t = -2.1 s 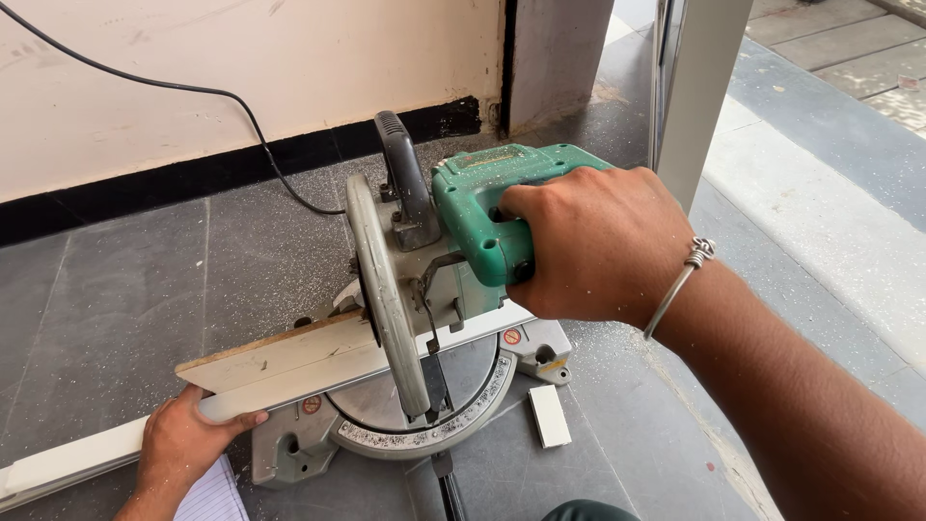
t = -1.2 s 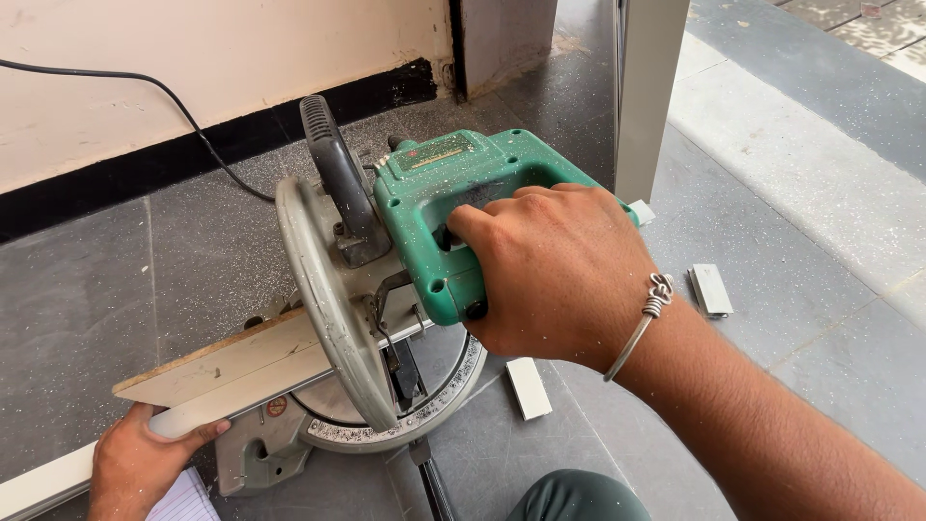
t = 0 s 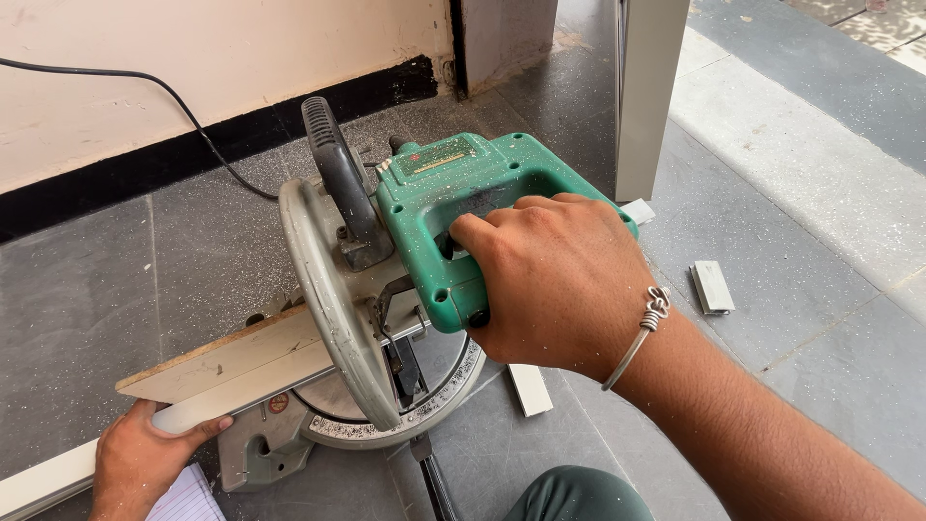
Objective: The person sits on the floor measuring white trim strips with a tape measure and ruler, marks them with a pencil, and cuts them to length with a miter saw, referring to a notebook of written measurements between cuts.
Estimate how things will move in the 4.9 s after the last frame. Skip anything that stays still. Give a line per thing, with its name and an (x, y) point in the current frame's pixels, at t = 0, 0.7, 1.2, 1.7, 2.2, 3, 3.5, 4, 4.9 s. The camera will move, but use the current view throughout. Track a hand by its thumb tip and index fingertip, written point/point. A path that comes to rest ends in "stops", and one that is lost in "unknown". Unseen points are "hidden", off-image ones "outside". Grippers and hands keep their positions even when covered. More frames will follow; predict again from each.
green miter saw: (402, 255) (407, 265) (415, 265) (413, 268) (386, 202) (441, 181) stops
white trim strip: (239, 394) (234, 394) (229, 398) (212, 407) (191, 412) (181, 438) (172, 510) (204, 496) outside
white trim strip: hidden hidden hidden hidden (510, 267) (510, 267) (561, 290) (619, 350) (607, 365)
left hand: (238, 413)/(187, 388) (237, 415)/(178, 392) (244, 414)/(179, 398) (243, 417)/(179, 393) (237, 421)/(174, 397) (183, 464)/(155, 428) outside/(152, 496) outside/(185, 477) outside
right hand: (485, 315)/(483, 263) (490, 335)/(480, 276) (502, 339)/(474, 260) (494, 358)/(466, 283) (423, 157)/(418, 76) (516, 288)/(517, 292) (559, 283)/(561, 297) (579, 361)/(617, 373) outside

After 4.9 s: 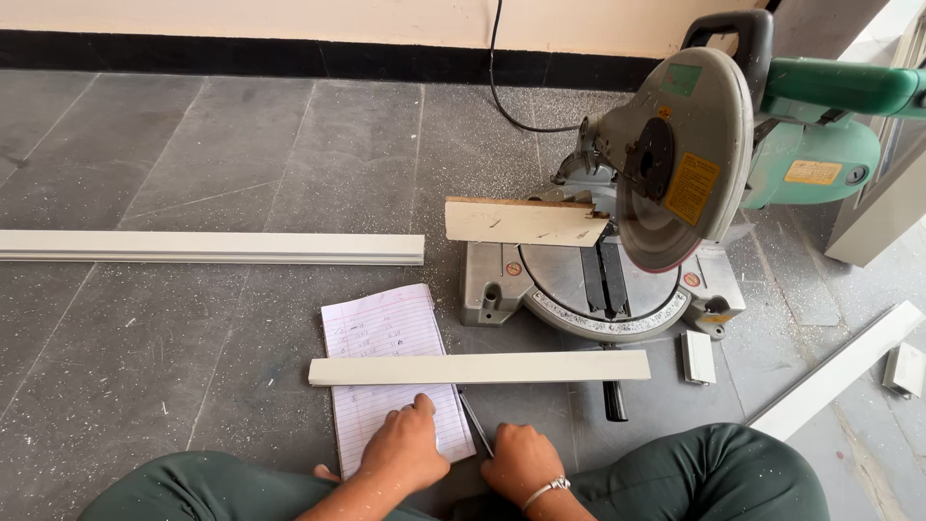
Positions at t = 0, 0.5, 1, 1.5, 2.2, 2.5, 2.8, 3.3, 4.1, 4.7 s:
blue tape measure: (437, 432) (442, 428) (310, 366) (306, 359) (301, 354) (281, 357) (283, 355) (273, 359) stops
black pencil: (476, 424) (485, 398) (706, 349) (682, 343) (374, 363) (344, 373) (352, 359) (343, 359) (341, 361) (386, 377)
left hand: (431, 453)/(422, 418) (453, 437)/(447, 392) (326, 372)/(327, 368) (317, 368)/(313, 364) (311, 367)/(308, 356) (295, 368)/(293, 360) (287, 365)/(292, 355) (278, 368)/(286, 356) (272, 369)/(282, 359) (270, 370)/(285, 359)
right hand: (496, 461)/(507, 453) (462, 424)/(456, 431) (670, 364)/(669, 381) (638, 353)/(651, 367) (355, 354)/(352, 354) (324, 378)/(330, 353) (326, 334)/(316, 327) (316, 367)/(322, 364) (311, 371)/(318, 368) (369, 358)/(367, 348)

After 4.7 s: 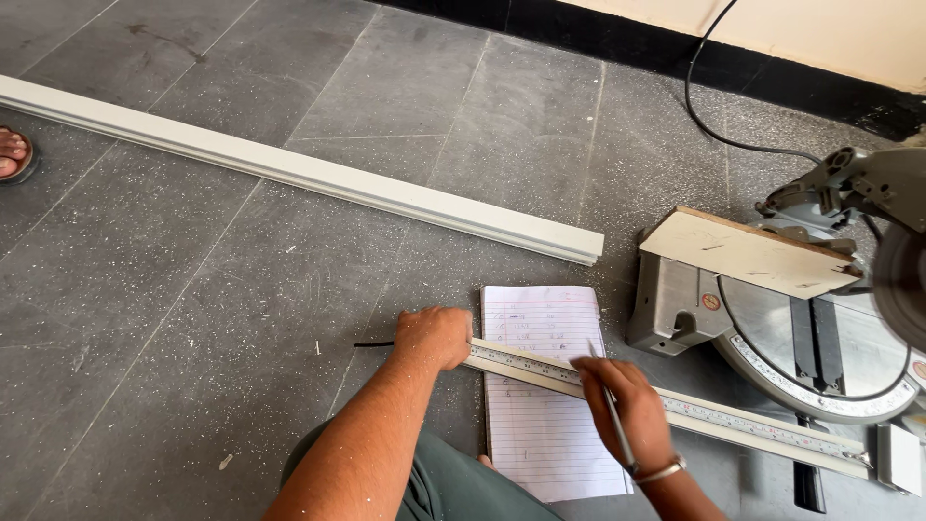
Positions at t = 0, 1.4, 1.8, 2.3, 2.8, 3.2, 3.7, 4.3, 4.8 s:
green miter saw: (875, 253) (875, 253) (875, 253) (875, 253) (875, 253) (875, 253) (875, 253) (875, 253) outside
white trim strip: (666, 410) (666, 410) (660, 414) (688, 262) (670, 333) (689, 287) (677, 277) (658, 274) (662, 272)
blue tape measure: (457, 344) hidden hidden (663, 480) hidden hidden hidden hidden hidden
black pencil: (613, 410) (567, 485) outside hidden hidden hidden hidden hidden hidden
left hand: (450, 352)/(463, 342) (551, 471)/(539, 435) (585, 454)/(560, 428) (768, 399)/(714, 325) (755, 372)/(772, 330) (739, 317)/(737, 288) (725, 303)/(710, 272) (700, 299)/(658, 247) (705, 297)/(662, 242)
right hand: (582, 377)/(578, 365) (611, 478)/(611, 463) (722, 451)/(728, 396) (671, 461)/(679, 423) (852, 480)/(869, 453) (883, 390)/(900, 370) (873, 364)/(882, 348) outside outside

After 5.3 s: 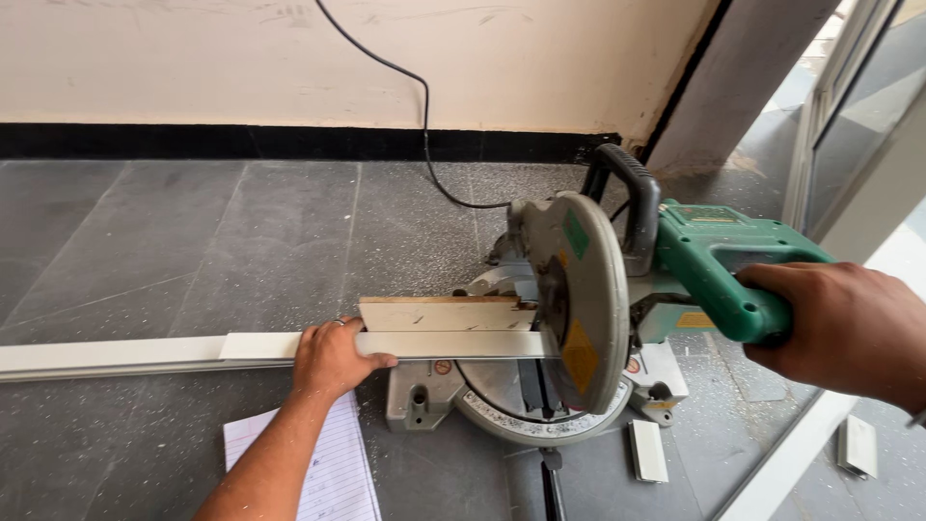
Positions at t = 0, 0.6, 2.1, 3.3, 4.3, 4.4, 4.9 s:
green miter saw: (622, 289) (612, 301) (616, 303) (614, 312) (620, 272) (623, 265) (618, 246)
white trim strip: (388, 346) (385, 345) (384, 346) (380, 346) (357, 359) (329, 368) (53, 342)
left hand: (399, 364)/(368, 328) (396, 364)/(367, 331) (395, 366)/(368, 331) (397, 366)/(366, 333) (372, 379)/(354, 334) (344, 392)/(332, 352) (133, 435)/(108, 415)
right hand: (769, 360)/(757, 305) (755, 380)/(739, 315) (754, 379)/(745, 308) (737, 400)/(735, 339) (769, 272)/(766, 219) (779, 251)/(785, 191) (736, 480)/outside

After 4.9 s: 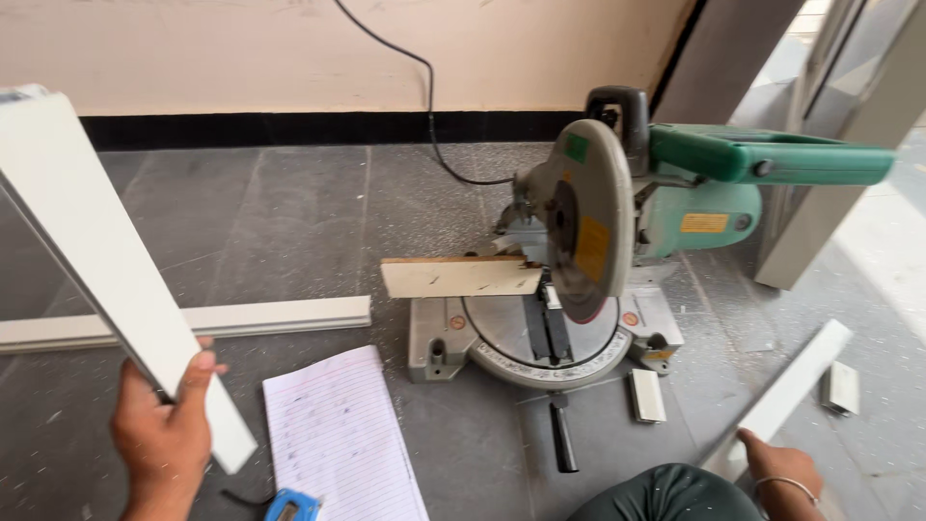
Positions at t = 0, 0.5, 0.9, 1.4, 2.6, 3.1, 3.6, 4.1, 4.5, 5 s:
white trim strip: (130, 289) (129, 462) (188, 473) (119, 477) hidden outside outside stops
white trim strip: (774, 405) (632, 340) (454, 258) (153, 453) outside outside outside stops
left hand: (204, 363)/(181, 348) (100, 447)/(119, 434) (130, 471)/(180, 445) (117, 443)/(127, 433) outside outside outside outside outside outside
right hand: (726, 410)/(766, 459) (716, 383)/(737, 401) (477, 415)/(505, 379) (346, 511)/(345, 493) (539, 482)/(549, 449) outside outside outside outside outside

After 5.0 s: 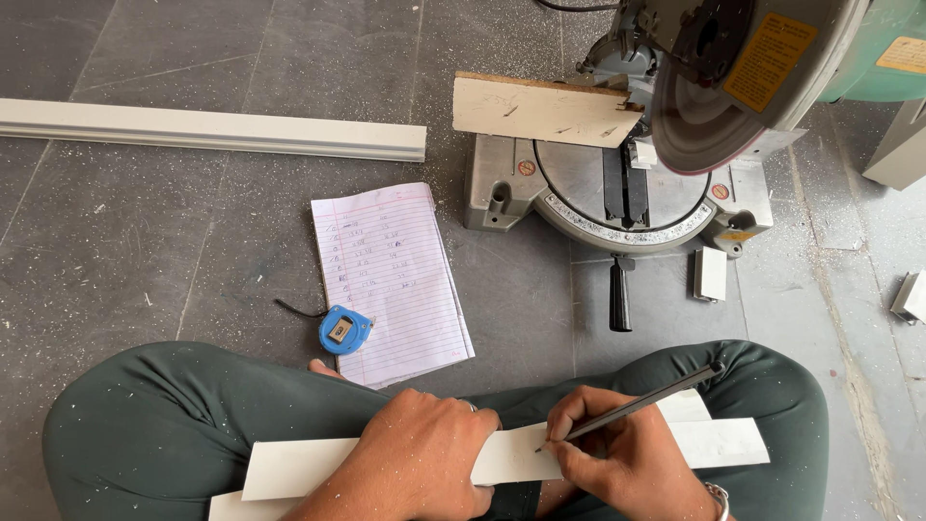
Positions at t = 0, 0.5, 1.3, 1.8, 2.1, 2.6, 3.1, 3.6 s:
white trim strip: (457, 465) (462, 465) (474, 445) (500, 463) stops
white trim strip: (506, 456) (510, 459) (311, 453) hidden hidden hidden hidden hidden
black pencil: (629, 408) (676, 415) (599, 418) (633, 468) (636, 456) (637, 450) (657, 437) (649, 436)
left hand: (475, 489)/(462, 452) (473, 493)/(467, 451) (444, 432)/(435, 420) (494, 506)/(458, 423) (495, 510)/(457, 429) (492, 507)/(454, 429) (494, 510)/(462, 426) (493, 506)/(459, 422)
right hand: (554, 450)/(560, 440) (578, 427)/(570, 413) (585, 437)/(582, 417) (560, 465)/(548, 465) (543, 478)/(550, 470) (535, 469)/(545, 467) (562, 466)/(572, 464) (556, 465)/(563, 460)

